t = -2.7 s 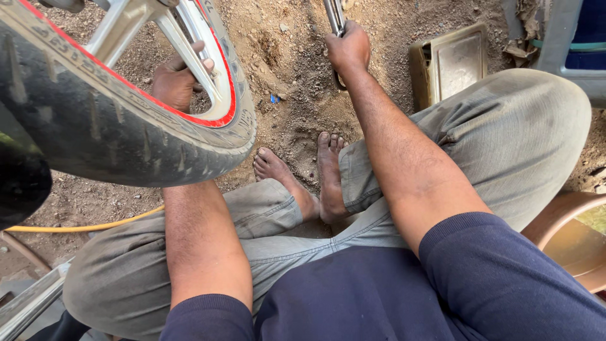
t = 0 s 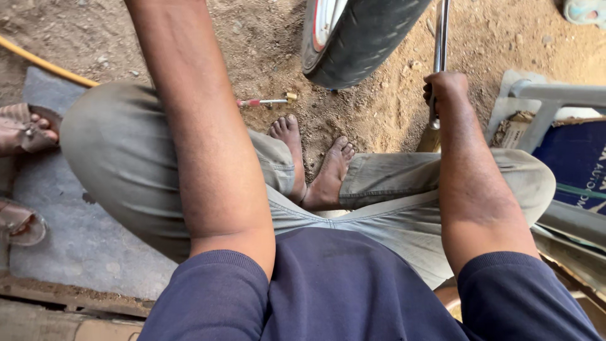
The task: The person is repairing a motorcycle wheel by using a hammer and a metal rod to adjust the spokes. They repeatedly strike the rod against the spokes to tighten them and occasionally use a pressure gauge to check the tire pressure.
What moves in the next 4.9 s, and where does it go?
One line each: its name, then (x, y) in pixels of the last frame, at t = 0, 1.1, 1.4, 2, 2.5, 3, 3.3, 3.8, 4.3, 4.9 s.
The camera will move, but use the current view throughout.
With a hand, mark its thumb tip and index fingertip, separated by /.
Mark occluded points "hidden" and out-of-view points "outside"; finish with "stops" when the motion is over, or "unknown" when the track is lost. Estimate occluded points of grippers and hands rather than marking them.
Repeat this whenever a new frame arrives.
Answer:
bunch of metal tire levers and wrench: (440, 57) (543, 52) stops
tin toolbox with hinged lid: (429, 140) (472, 156) (486, 161) (538, 183) (582, 190) stops
thin blue stick tool: hidden hidden hidden hidden hidden hidden outside outside (577, 184) (559, 156)
left hand: outside (444, 77)/(437, 80) outside outside outside/(603, 125) outside/(599, 122) outside/(601, 120) outside/(594, 123) (600, 131)/(588, 122) outside

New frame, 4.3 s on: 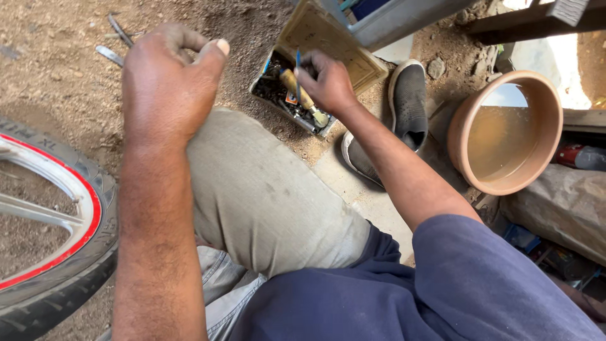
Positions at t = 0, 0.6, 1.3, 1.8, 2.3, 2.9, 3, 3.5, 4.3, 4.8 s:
thin blue stick tool: (298, 74) (273, 53) (273, 53) (273, 53) (273, 53) (273, 53) (273, 53) (273, 53) (273, 53) hidden
left hand: (221, 51)/(207, 57) (220, 43)/(204, 50) (217, 35)/(203, 43) (220, 32)/(207, 43) (221, 30)/(207, 44) (215, 30)/(203, 44) (215, 32)/(202, 44) (216, 34)/(203, 44) (206, 29)/(196, 43) (160, 117)/(157, 121)
right hand: (296, 74)/(302, 69) (302, 101)/(290, 92) (303, 87)/(297, 93) (299, 84)/(291, 80) (295, 80)/(289, 69) (290, 80)/(289, 76) (291, 80)/(290, 77) (295, 80)/(288, 79) (295, 76)/(288, 78) (234, 8)/outside

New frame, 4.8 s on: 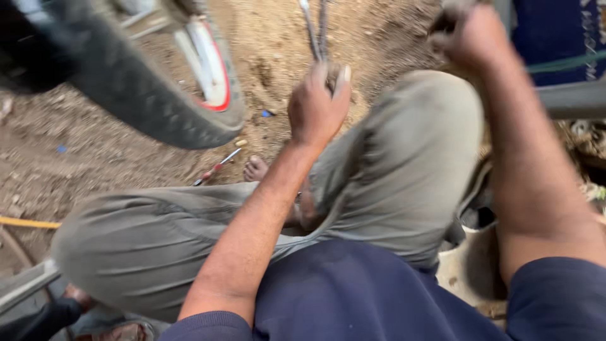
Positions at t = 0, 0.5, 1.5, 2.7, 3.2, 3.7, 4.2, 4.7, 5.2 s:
motorcycle wheel with red rim stripe: (161, 57) (161, 57) (169, 70) stops
small metal valve key: hidden (240, 84) (225, 89) (226, 89) (226, 93) (224, 91) (224, 89) hidden hidden
left hand: (350, 78)/(341, 81) (260, 155)/(244, 140) (213, 104)/(200, 94) (212, 102)/(203, 93) (214, 101)/(206, 91) stops
right hand: (431, 43)/(433, 36) (241, 89)/(242, 85) (225, 88)/(221, 87) (225, 91)/(224, 87) (226, 90)/(222, 88) (223, 91)/(224, 86) (226, 91)/(224, 88) (226, 74)/(229, 87) (226, 66)/(230, 84)

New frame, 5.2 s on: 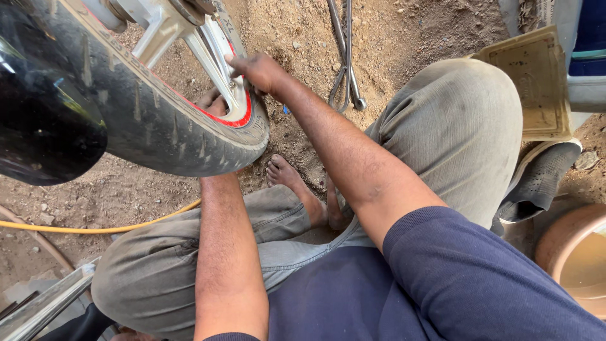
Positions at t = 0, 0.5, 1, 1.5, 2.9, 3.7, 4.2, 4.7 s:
left hand: (217, 99)/(213, 86) (215, 98)/(212, 86) (208, 68)/(205, 56) (218, 77)/(220, 71) (220, 78)/(218, 77) (223, 77)/(222, 83) (219, 77)/(220, 76) (221, 75)/(224, 74)
right hand: (229, 56)/(235, 75) (228, 63)/(236, 80) (232, 79)/(231, 74) (236, 70)/(232, 68) (233, 80)/(235, 78) (231, 73)/(235, 72) (227, 78)/(233, 77) (231, 70)/(236, 77)

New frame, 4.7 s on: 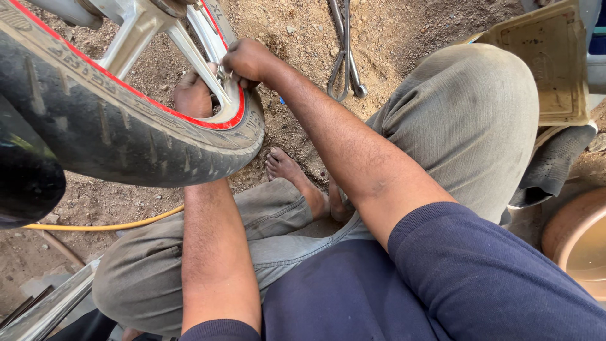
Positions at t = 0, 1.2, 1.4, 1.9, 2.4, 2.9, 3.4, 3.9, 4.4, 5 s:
motorcycle wheel with red rim stripe: (147, 66) (150, 67) (150, 68) (152, 64) (154, 60) (150, 58) (149, 59) (143, 62) (159, 63) (161, 59)
left hand: (210, 69)/(213, 67) (209, 73)/(210, 77) (210, 71)/(216, 72) (211, 69)/(224, 77) (213, 63)/(226, 71) (212, 67)/(223, 72) (211, 72)/(220, 73) (203, 72)/(216, 74) (216, 74)/(208, 63) (218, 69)/(212, 64)
right hand: (220, 63)/(226, 69) (220, 72)/(226, 82) (221, 54)/(225, 59) (223, 62)/(230, 77) (227, 57)/(229, 69) (227, 49)/(233, 63) (236, 49)/(229, 65) (229, 51)/(227, 76) (225, 49)/(225, 58) (226, 61)/(223, 60)

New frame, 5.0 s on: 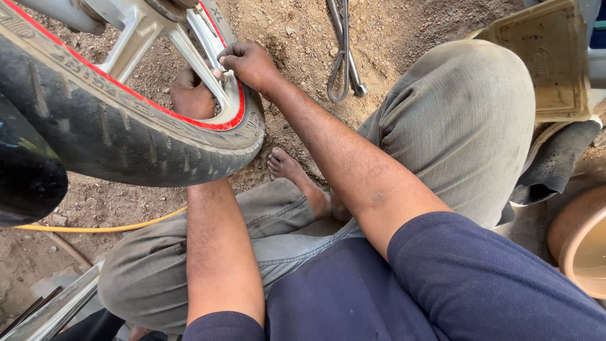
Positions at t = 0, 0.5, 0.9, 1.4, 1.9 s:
yellow air hose with inflator nozzle: (106, 229) (106, 229) (91, 240) (93, 227) outside
motorcycle wheel with red rim stripe: (150, 66) (148, 82) (142, 122) stops
left hand: (215, 71)/(210, 65) (202, 89)/(204, 87) (208, 165)/(216, 164) (199, 150)/(201, 150) (187, 214)/(167, 219)
right hand: (224, 62)/(221, 61) (225, 68)/(224, 59) (244, 57)/(247, 61) (251, 32)/(251, 35) outside

